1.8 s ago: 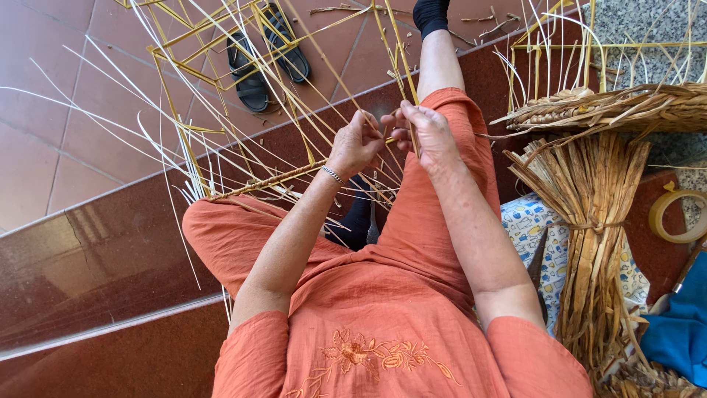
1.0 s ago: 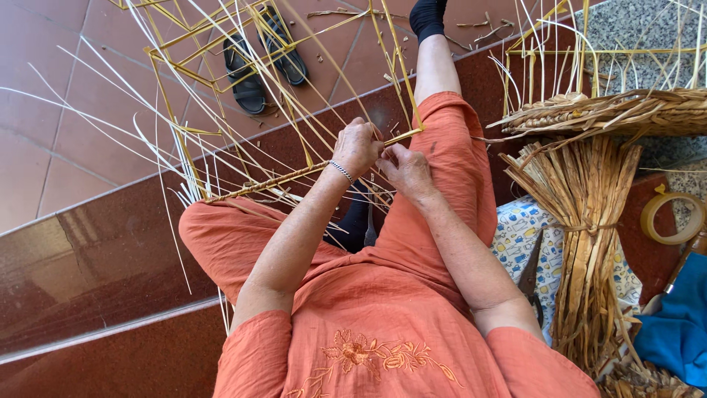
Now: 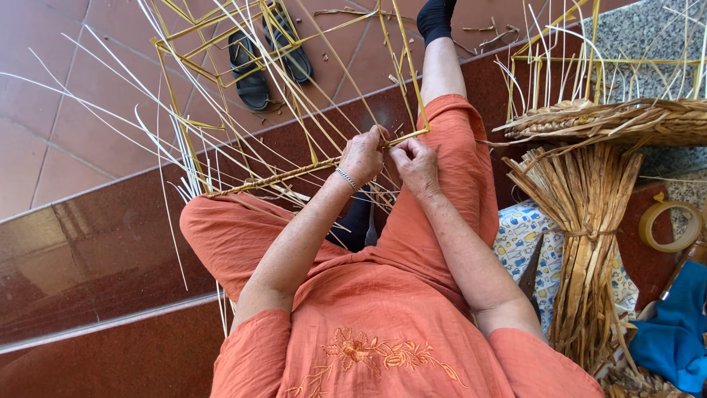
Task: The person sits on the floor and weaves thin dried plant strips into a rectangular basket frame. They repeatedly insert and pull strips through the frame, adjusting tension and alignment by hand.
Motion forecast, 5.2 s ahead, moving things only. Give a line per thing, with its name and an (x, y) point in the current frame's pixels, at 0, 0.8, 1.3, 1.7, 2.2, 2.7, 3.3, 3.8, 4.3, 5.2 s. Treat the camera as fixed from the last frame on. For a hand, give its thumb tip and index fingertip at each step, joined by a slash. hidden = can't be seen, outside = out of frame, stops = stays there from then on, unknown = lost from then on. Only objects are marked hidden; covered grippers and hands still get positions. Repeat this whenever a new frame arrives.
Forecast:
yellow wire basket frame: (293, 94) (290, 92) (289, 92) (290, 92) (292, 90) (292, 86) (318, 65) (310, 49) (295, 49) (289, 76)
brown dried binding strip: (389, 140) (405, 138) (413, 118) (401, 141) (410, 124) (401, 143) (422, 124) (416, 128) (407, 133) (405, 155)
thin pale plant strip: (342, 66) (339, 67) (364, 62) (344, 62) (365, 59) (350, 59) hidden hidden hidden hidden
thin pale plant strip: hidden hidden hidden hidden hidden hidden (141, 165) (140, 159) (117, 146) (287, 125)
left hand: (380, 145)/(387, 133) (394, 143)/(385, 132) (394, 146)/(397, 140) (397, 149)/(392, 124) (397, 147)/(400, 135) (396, 143)/(397, 127) (157, 222)/(153, 221) (186, 236)/(172, 234) (172, 229)/(165, 228) (276, 136)/(274, 128)
right hand: (391, 141)/(393, 144) (409, 139)/(417, 141) (408, 121)/(420, 115) (405, 150)/(414, 148) (410, 108)/(419, 99) (405, 152)/(411, 151) (421, 130)/(425, 126) (409, 121)/(415, 117) (395, 126)/(401, 119) (408, 162)/(409, 158)

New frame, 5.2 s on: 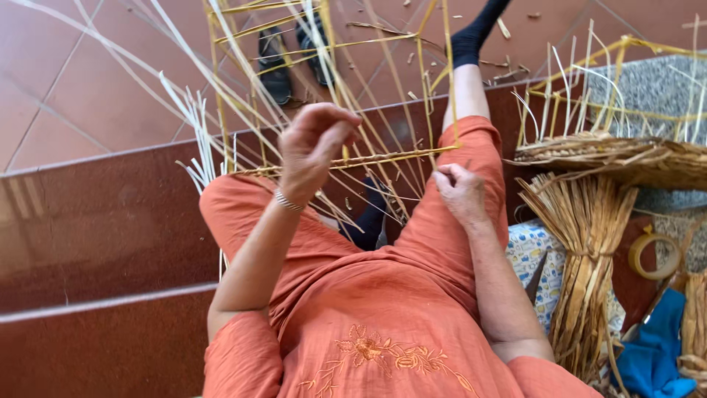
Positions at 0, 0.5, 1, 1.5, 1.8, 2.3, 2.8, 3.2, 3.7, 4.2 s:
yellow wire basket frame: (337, 77) (338, 92) (339, 94) (344, 92) (341, 91) (333, 93) (336, 93) (336, 92) stops
brown dried binding strip: (435, 166) (433, 167) (434, 169) (448, 154) (433, 148) (424, 163) (425, 165) (426, 165) (431, 164) (439, 148)
thin pale plant strip: (359, 116) (423, 87) (415, 78) (418, 77) (396, 74) (405, 77) (406, 79) (406, 78) (411, 75) (400, 72)
left hand: (345, 126)/(346, 118) (425, 142)/(426, 137) (424, 109)/(423, 104) (426, 152)/(424, 146) (424, 156)/(422, 150) (423, 157)/(425, 153) (418, 157)/(421, 156) (419, 157)/(422, 154) (423, 165)/(430, 148) (429, 162)/(424, 151)
right hand: (437, 173)/(438, 170) (433, 176)/(431, 166) (432, 176)/(432, 174) (452, 152)/(459, 153) (435, 135)/(446, 133) (418, 171)/(422, 169) (426, 170)/(429, 172) (431, 171)/(433, 173) (440, 169)/(438, 159) (440, 138)/(448, 139)

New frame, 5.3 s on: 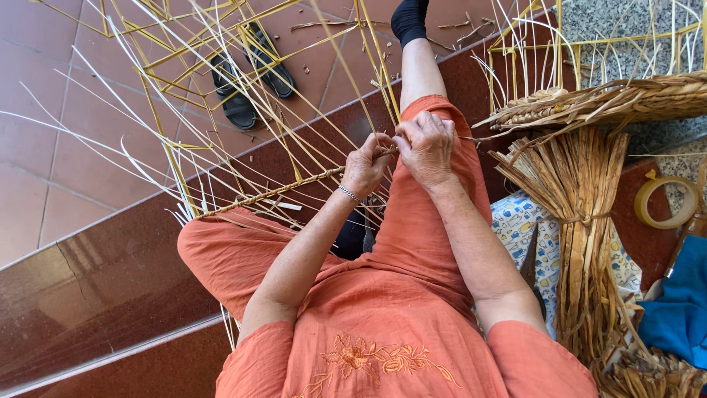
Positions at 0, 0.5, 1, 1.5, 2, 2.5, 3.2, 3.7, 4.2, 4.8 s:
yellow wire basket frame: (272, 108) (274, 107) (279, 108) (312, 71) (308, 61) (305, 60) (287, 94) (284, 108) stops
brown dried binding strip: (393, 145) (397, 157) (412, 149) (424, 105) (425, 93) (423, 96) (418, 136) (408, 146) (405, 148) (403, 151)
thin pale plant strip: hidden hidden hidden hidden (235, 263) (197, 310) (67, 369) (209, 128) (345, 106) (353, 58)
left hand: (392, 156)/(388, 142) (392, 153)/(394, 156) (324, 173)/(325, 155) (180, 271)/(180, 267) (233, 271)/(235, 270) (192, 324)/(197, 326) (75, 337)/(82, 318) (295, 131)/(295, 135) (312, 104)/(304, 106) (383, 115)/(387, 106)
right hand: (392, 136)/(399, 132) (400, 162)/(405, 156) (408, 153)/(411, 152) (424, 110)/(426, 113) (420, 97)/(425, 97) (420, 102)/(425, 101) (416, 141)/(417, 140) (404, 151)/(408, 153) (401, 153)/(404, 152) (396, 153)/(399, 152)

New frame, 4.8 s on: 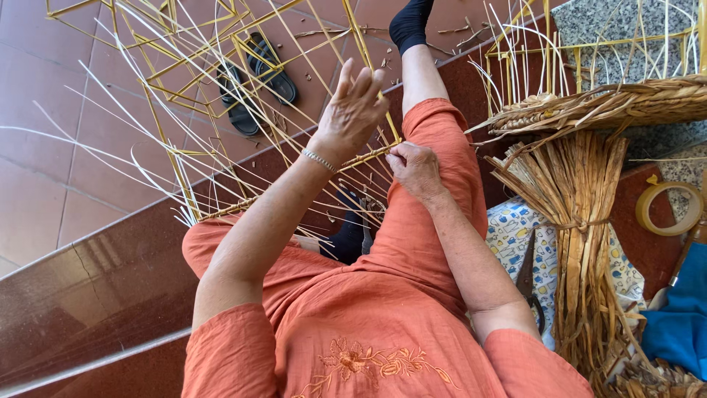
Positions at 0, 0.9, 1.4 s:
brown dried binding strip: (393, 150) (387, 145) (384, 139)
thin pale plant strip: (337, 55) (353, 74) (324, 72)
left hand: (371, 113)/(374, 105) (384, 137)/(385, 137) (377, 139)/(374, 135)
right hand: (386, 152)/(389, 152) (383, 142)/(390, 147) (393, 122)/(390, 138)

